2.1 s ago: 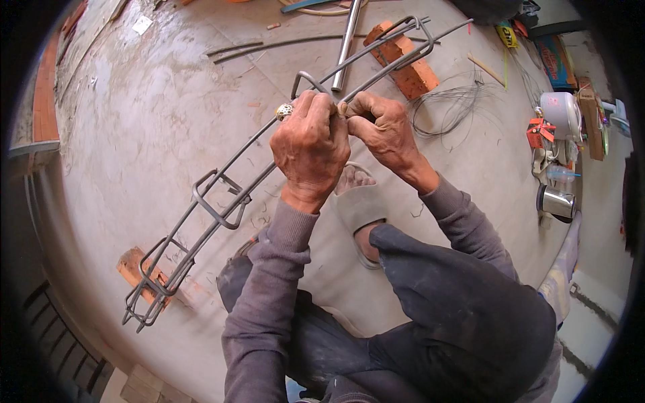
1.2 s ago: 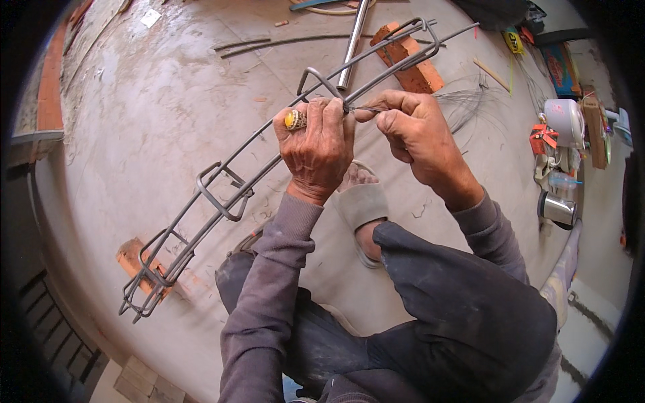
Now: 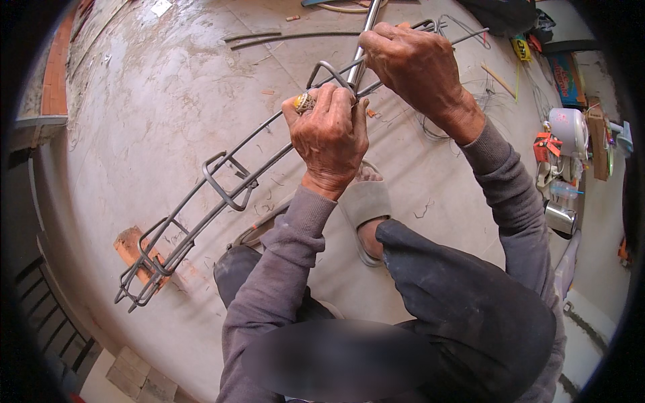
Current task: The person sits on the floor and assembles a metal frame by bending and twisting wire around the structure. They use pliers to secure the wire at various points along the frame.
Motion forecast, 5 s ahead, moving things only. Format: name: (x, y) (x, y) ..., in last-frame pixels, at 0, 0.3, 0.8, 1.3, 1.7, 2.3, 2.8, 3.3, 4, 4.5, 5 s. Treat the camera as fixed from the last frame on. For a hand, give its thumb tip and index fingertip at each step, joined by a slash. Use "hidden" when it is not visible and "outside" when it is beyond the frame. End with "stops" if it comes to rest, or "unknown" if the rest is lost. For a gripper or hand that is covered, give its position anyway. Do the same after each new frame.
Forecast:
long-handled pincer pliers: (258, 226) (258, 226) (258, 226) (258, 226) (260, 232) (284, 232) (376, 195) (518, 188) (487, 89) (421, 57) (402, 66)
long rebar frame with stirrups: (272, 142) (273, 142) (273, 141) (255, 153) (255, 156) (245, 161) (245, 161) (262, 151) (267, 146) (267, 144) (263, 150)
length of thin tie wire: (362, 62) (377, 102) (366, 79) (387, 98) stops
left hand: (366, 102)/(352, 103) (365, 100)/(352, 102) (369, 97)/(359, 99) (378, 89)/(364, 92) (379, 101)/(366, 93) (299, 86)/(289, 62) (285, 94)/(280, 83) (361, 108)/(344, 97) (372, 99)/(353, 103) (373, 107)/(349, 99) (389, 106)/(356, 81)
right hand: (369, 46)/(378, 51) (395, 109)/(404, 107) (391, 56)/(376, 75) (337, 203)/(329, 194) (298, 222)/(279, 207) (307, 226)/(305, 218) (417, 213)/(405, 203) (510, 190)/(501, 150) (503, 119)/(487, 93) (464, 46)/(414, 21) (449, 43)/(397, 24)

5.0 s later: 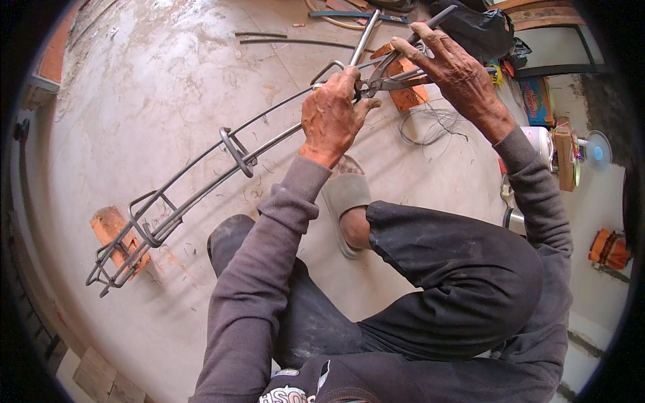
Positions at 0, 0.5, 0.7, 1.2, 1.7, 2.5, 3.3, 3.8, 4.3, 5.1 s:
long-handled pincer pliers: (399, 71) (402, 73) (400, 73) (402, 75) (409, 89) (414, 140) (420, 124) (411, 97) (410, 121) (395, 135)
left hand: (380, 104)/(356, 81) (376, 103)/(357, 84) (359, 104)/(342, 93) (363, 68)/(354, 87) (362, 74)/(355, 94) (355, 90)/(340, 94) (420, 105)/(422, 87) (342, 77)/(332, 79) (359, 76)/(341, 92) (361, 77)/(348, 104)
right hand: (432, 60)/(396, 41) (426, 64)/(413, 44) (426, 57)/(412, 41) (427, 58)/(411, 38) (441, 80)/(425, 69) (428, 152)/(415, 157) (453, 122)/(445, 88) (460, 95)/(452, 89) (453, 145)/(442, 141) (417, 170)/(403, 143)

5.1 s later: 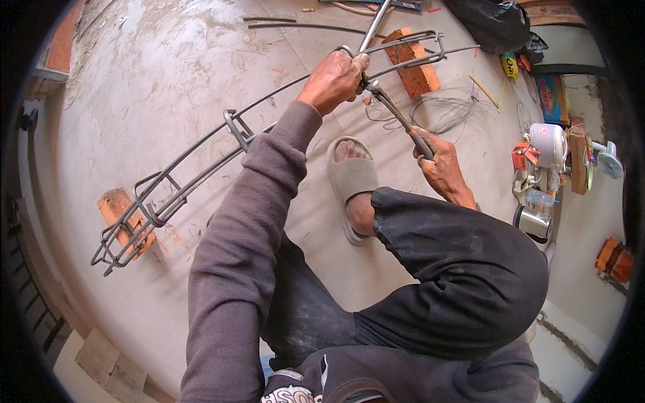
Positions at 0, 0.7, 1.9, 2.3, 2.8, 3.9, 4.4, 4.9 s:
long-handled pincer pliers: (402, 120) (401, 120) (421, 139) (426, 131) (424, 130) (428, 130) (430, 137) (434, 131)
left hand: (368, 60)/(355, 87) (365, 62)/(354, 85) (414, 122)/(424, 100) (416, 118)/(412, 114) (419, 121)/(437, 84) (421, 121)/(432, 105) (428, 128)/(434, 102) (432, 123)/(431, 116)
right hand: (425, 157)/(412, 129) (419, 154)/(406, 126) (445, 164)/(420, 159) (455, 164)/(446, 119) (455, 167)/(434, 149) (453, 162)/(445, 136) (455, 164)/(433, 158) (466, 151)/(460, 114)

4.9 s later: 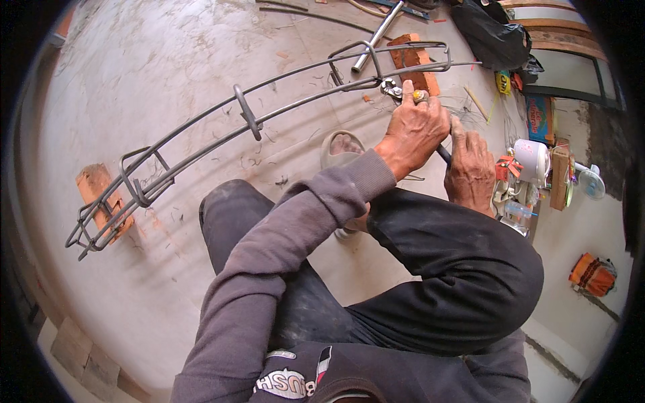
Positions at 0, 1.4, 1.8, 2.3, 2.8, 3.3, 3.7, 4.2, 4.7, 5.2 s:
long-handled pincer pliers: (428, 133) (417, 132) (408, 141) (409, 131) (408, 138) (391, 137) (389, 140) (397, 141) (402, 150) (407, 167)
length of thin tie wire: (413, 177) (413, 177) (413, 177) (413, 177) (446, 165) (398, 150) (402, 146) (410, 145) (402, 174) (402, 121)
left hand: (427, 125)/(426, 119) (414, 133)/(412, 126) (415, 141)/(417, 123) (416, 139)/(409, 138) (432, 146)/(432, 132) (411, 137)/(394, 151) (405, 137)/(397, 149) (414, 131)/(404, 141) (416, 125)/(422, 149) (414, 118)/(419, 142)
right hand: (456, 155)/(455, 120) (430, 167)/(433, 150) (436, 168)/(417, 169) (421, 183)/(422, 155) (417, 186)/(398, 171) (408, 178)/(398, 162) (399, 179)/(396, 150) (417, 175)/(417, 144) (407, 175)/(404, 151) (400, 190)/(392, 165)

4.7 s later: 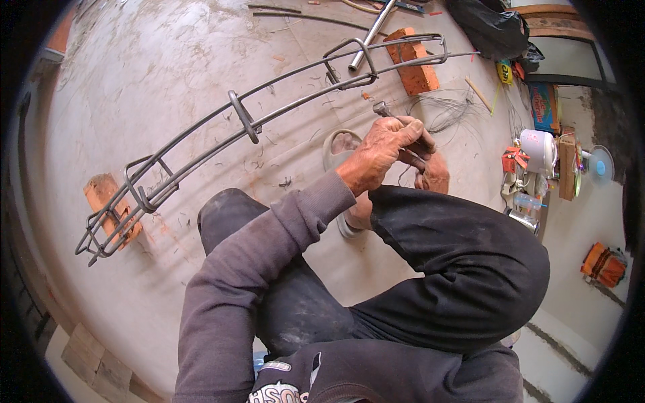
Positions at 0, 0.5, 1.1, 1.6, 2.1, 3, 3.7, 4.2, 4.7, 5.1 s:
long-handled pincer pliers: (408, 146) (414, 163) (397, 154) (397, 154) (397, 154) (397, 154) (397, 154) (402, 149) (414, 144) (414, 144)
length of thin tie wire: (405, 169) (400, 115) (375, 85) (380, 95) (381, 105) (469, 84) (437, 117) (447, 126) (455, 134) (480, 84)
left hand: (417, 118)/(426, 144) (414, 112)/(422, 137) (389, 80)/(410, 98) (383, 72)/(406, 89) (380, 76)/(379, 93) (351, 65)/(343, 67) (328, 80)/(319, 74) (327, 96)/(318, 84) (322, 99)/(313, 88) (348, 65)/(335, 60)
right hand: (415, 172)/(411, 147) (408, 187)/(400, 162) (419, 153)/(420, 145) (389, 111)/(380, 121) (387, 117)/(385, 129) (453, 86)/(445, 83) (423, 122)/(421, 122) (400, 157)/(407, 153) (445, 146)/(446, 142) (464, 91)/(459, 89)

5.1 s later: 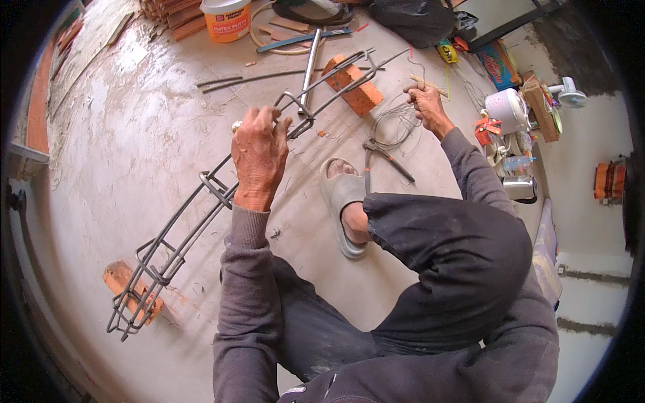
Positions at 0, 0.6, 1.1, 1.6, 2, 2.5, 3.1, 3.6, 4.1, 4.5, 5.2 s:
long rebar frame with stirrups: (247, 164) (247, 164) (264, 150) (261, 148) (266, 148) (264, 144) (271, 140) (270, 143) stops
length of thin tie wire: (421, 79) (391, 66) (366, 74) (363, 71) (360, 70) (363, 69) (363, 77) (371, 71) (363, 73) (375, 86) (369, 91)
left hand: (287, 119)/(276, 118) (332, 70)/(325, 68) (358, 79)/(354, 80) (357, 57)/(358, 67) (356, 66)/(356, 70) (355, 64)/(352, 69) (365, 61)/(359, 70) stops
right hand: (408, 92)/(404, 92) (378, 77)/(375, 74) (363, 79)/(367, 73) (364, 78)/(363, 66) (362, 76)/(363, 65) (375, 71)/(371, 65) (370, 87)/(368, 83) (359, 78)/(358, 78) (370, 72)/(360, 74) (393, 94)/(379, 97) (378, 96)/(369, 99)

